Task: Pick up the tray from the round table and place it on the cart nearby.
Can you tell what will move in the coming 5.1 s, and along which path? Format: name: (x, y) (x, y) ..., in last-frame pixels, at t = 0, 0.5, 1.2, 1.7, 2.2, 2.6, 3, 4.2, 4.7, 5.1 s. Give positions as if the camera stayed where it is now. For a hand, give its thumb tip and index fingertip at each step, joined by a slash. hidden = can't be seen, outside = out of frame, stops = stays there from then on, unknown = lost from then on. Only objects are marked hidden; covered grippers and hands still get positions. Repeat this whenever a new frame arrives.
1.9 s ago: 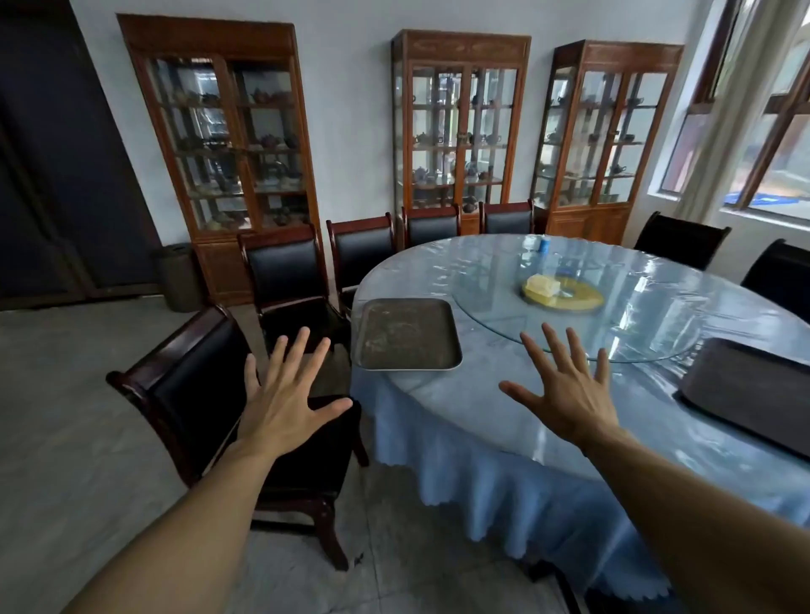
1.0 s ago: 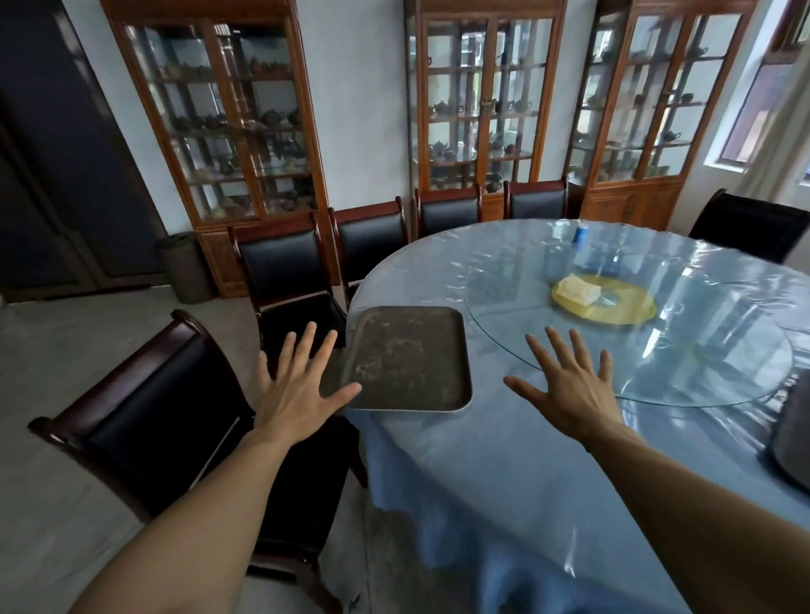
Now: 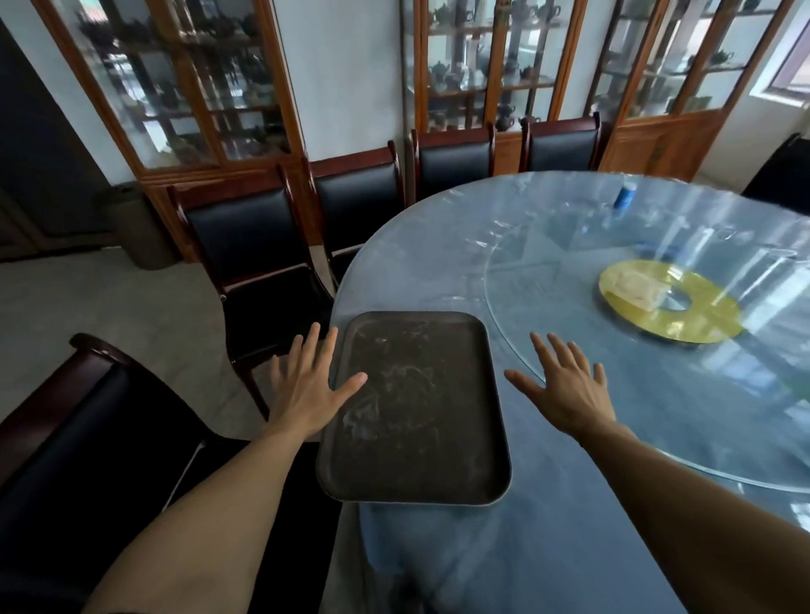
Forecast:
dark tray with white smudges: (414, 399) (414, 399) (415, 395) (413, 394) (441, 363) (516, 375) (673, 464) hidden hidden hidden
left hand: (361, 371)/(327, 326) (358, 366)/(331, 358) (355, 329)/(348, 372) (355, 320)/(354, 370) (378, 280)/(375, 327) (453, 271)/(447, 313) (608, 313)/(581, 359) unknown
right hand: (508, 368)/(534, 330) (468, 370)/(499, 362) (474, 348)/(495, 369) (483, 333)/(484, 378) (529, 306)/(530, 351) (655, 329)/(632, 372) outside unknown

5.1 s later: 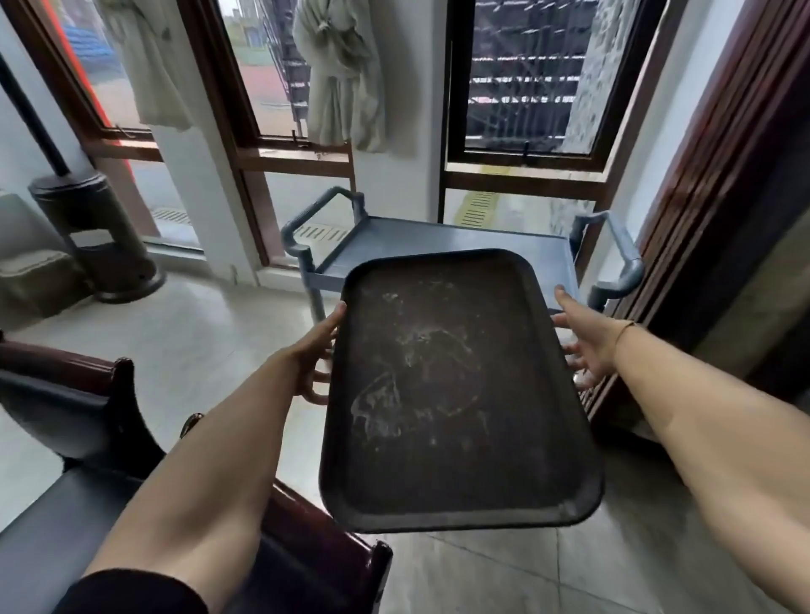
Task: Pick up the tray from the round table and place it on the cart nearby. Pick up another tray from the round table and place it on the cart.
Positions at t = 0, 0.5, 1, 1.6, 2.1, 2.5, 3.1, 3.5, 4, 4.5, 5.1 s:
dark tray with white smudges: (451, 376) (528, 311) (569, 264) (535, 237) (512, 240) (512, 259) (519, 267) (518, 270) (510, 267) stops
left hand: (348, 296)/(355, 342) (447, 245)/(441, 288) (486, 219)/(479, 254) (473, 206)/(468, 232) (465, 216)/(458, 239) (463, 235)/(459, 256) (470, 244)/(463, 263) (470, 248)/(465, 263) (460, 239)/(448, 250) (409, 238)/(388, 242) (264, 307)/(222, 317)
right hand: (553, 284)/(535, 326) (609, 255)/(590, 295) (635, 225)/(618, 259) (607, 207)/(592, 239) (579, 216)/(564, 247) (574, 235)/(564, 265) (576, 249)/(575, 276) (576, 255)/(581, 281) (545, 238)/(552, 248) (489, 226)/(492, 225) (352, 251)/(345, 247)

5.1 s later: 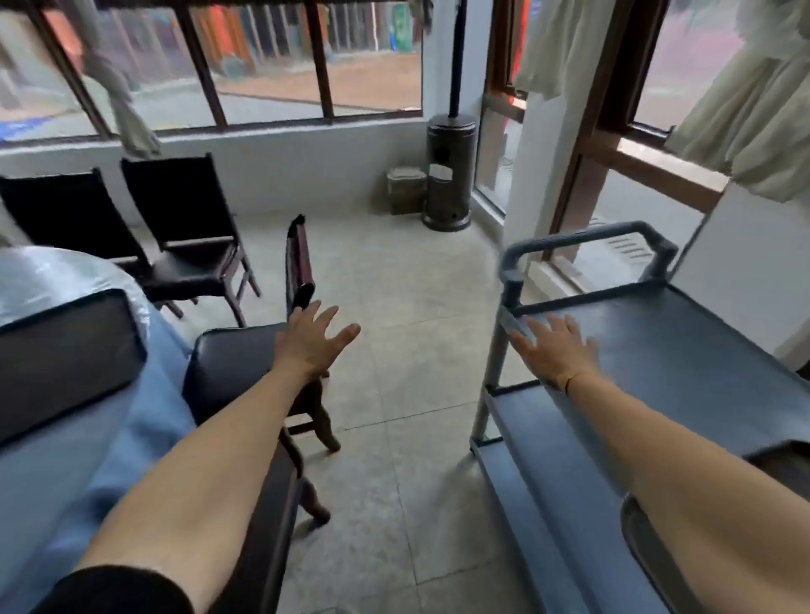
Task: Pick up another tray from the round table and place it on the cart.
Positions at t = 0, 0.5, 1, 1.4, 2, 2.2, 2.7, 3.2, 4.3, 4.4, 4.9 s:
plain dark brown tray: (53, 363) (53, 363) (53, 363) (53, 363) (53, 363) (53, 363) (53, 363) (63, 366) (42, 349) (39, 344) (29, 292)
left hand: (347, 325)/(325, 306) (93, 366)/(59, 361) outside (17, 355)/outside (25, 339)/outside (9, 341)/outside outside outside outside outside outside
right hand: (502, 329)/(514, 315) (250, 297)/(265, 280) (152, 300)/(165, 287) (164, 271)/(170, 262) (164, 265)/(168, 260) (147, 271)/(156, 268) (105, 295)/(125, 292) (105, 305)/(128, 312) (80, 279)/(102, 304) (75, 271)/(100, 299) (69, 212)/(92, 247)

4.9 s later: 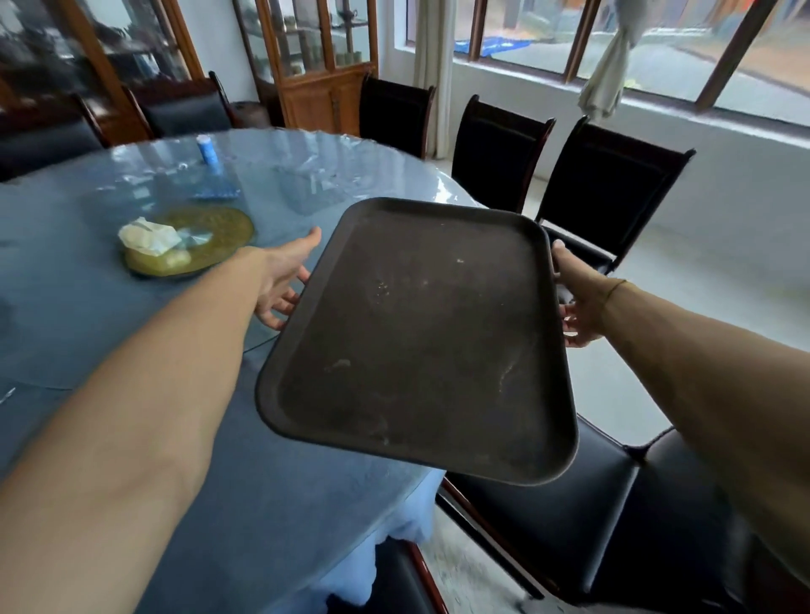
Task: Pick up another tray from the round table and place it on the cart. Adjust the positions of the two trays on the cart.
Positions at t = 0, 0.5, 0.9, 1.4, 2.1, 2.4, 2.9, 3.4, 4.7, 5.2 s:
plain dark brown tray: (430, 324) (555, 357) outside hidden hidden hidden hidden hidden hidden hidden
left hand: (320, 225)/(321, 290) (411, 197)/(392, 300) (784, 248)/(650, 372) unknown
right hand: (551, 237)/(533, 298) outside/(738, 328) outside unknown

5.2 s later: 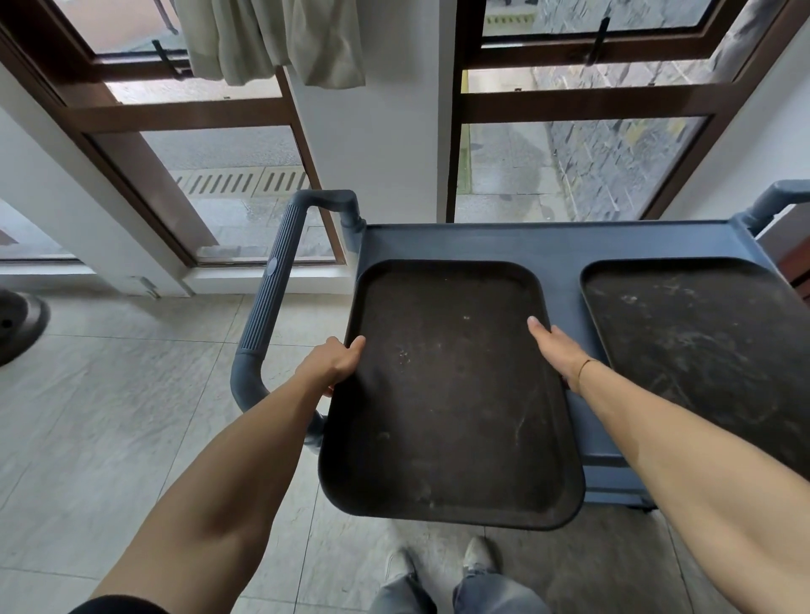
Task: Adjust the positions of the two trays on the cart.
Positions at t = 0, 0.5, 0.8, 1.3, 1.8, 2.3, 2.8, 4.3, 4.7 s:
dark tray with white smudges: (719, 363) (719, 363) (719, 363) (719, 363) (719, 363) (735, 373) (714, 336) (700, 322) (699, 329)
left hand: (361, 336)/(339, 355) (369, 342)/(344, 337) (438, 337)/(417, 318) (644, 388)/(603, 350) (806, 531)/(745, 444) (767, 529)/(777, 461) (745, 470)/(749, 411) (723, 471)/(703, 401) (701, 467)/(710, 418)
right hand: (531, 315)/(548, 330) (513, 352)/(537, 331) (568, 355)/(595, 332) (766, 424)/(767, 383) outside/(801, 460) outside/(796, 449) (788, 468)/(761, 401) (796, 478)/(765, 403) (791, 468)/(772, 424)

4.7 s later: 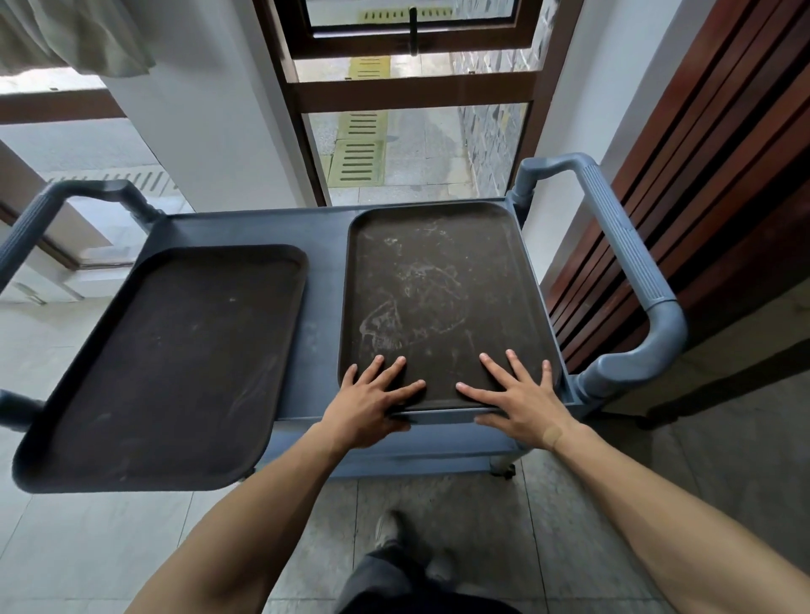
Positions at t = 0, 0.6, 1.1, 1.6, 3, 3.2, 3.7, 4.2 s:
plain dark brown tray: (187, 354) (187, 354) (187, 354) (186, 357) (216, 297) (216, 296) (216, 302) (214, 317)
left hand: (407, 423)/(423, 378) (396, 438)/(400, 388) (266, 452)/(265, 384) (111, 498)/(143, 418) (153, 401)/(168, 348) (152, 404)/(169, 349) (142, 442)/(164, 377) (141, 438)/(160, 398)
right hand: (474, 416)/(459, 379) (448, 427)/(456, 375) (312, 434)/(328, 369) (154, 496)/(183, 415) (192, 400)/(192, 357) (181, 401)/(202, 356) (191, 437)/(184, 381) (193, 433)/(181, 399)

